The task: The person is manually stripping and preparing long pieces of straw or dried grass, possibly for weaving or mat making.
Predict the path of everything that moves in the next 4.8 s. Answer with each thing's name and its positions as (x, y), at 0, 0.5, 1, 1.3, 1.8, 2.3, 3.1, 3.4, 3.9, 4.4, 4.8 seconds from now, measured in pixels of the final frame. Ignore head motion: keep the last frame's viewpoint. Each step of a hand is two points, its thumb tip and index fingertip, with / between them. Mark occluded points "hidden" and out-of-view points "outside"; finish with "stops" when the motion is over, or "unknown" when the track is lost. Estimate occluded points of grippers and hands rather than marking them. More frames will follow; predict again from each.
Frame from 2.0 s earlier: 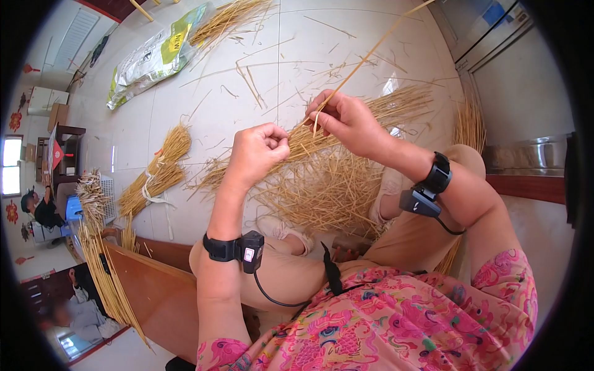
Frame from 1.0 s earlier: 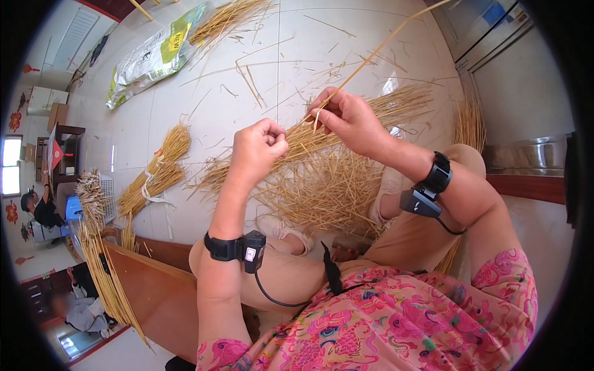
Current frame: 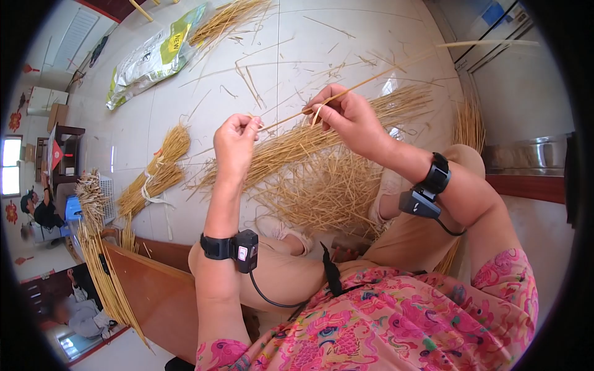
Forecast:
long straw stalk: (364, 83) (349, 83) (339, 69) (330, 86) (316, 76) (308, 81) (350, 80) (340, 69) (366, 12) (492, 55) hidden
left hand: (256, 118)/(256, 123) (293, 137)/(292, 122) (253, 150)/(253, 144) (292, 133)/(291, 122) (272, 127)/(279, 130) (273, 126)/(280, 130) (284, 132)/(286, 125) (225, 111)/(224, 102) (170, 126)/(172, 121) (283, 166)/(283, 143) (283, 168)/(282, 149)
right hand: (318, 108)/(314, 108) (309, 133)/(305, 125) (354, 57)/(343, 61) (316, 97)/(309, 104) (337, 65)/(335, 65) (324, 96)/(323, 98) (320, 99)/(316, 103) (356, 59)/(349, 65) (468, 26)/(460, 25) unknown

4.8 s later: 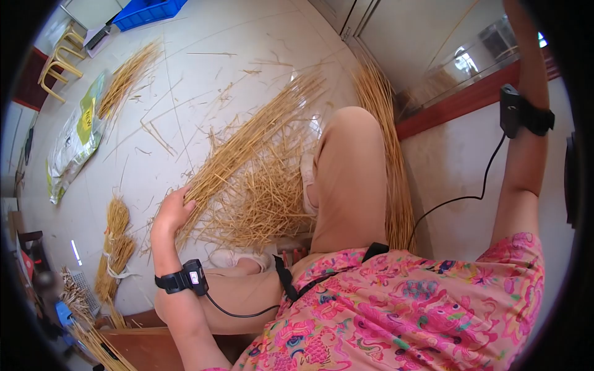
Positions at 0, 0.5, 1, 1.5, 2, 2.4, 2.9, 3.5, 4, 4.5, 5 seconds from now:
long straw stalk: (459, 23) (464, 65) (463, 91) (398, 100) hidden hidden hidden hidden hidden hidden hidden
left hand: (194, 203)/(188, 187) (195, 203)/(190, 189) (197, 203)/(192, 189) (201, 206)/(195, 194) (211, 216)/(208, 218) (212, 204)/(206, 198) (219, 190)/(210, 179) (212, 187)/(205, 178) (191, 177)/(182, 169) (207, 184)/(202, 181) (204, 180)/(202, 178)

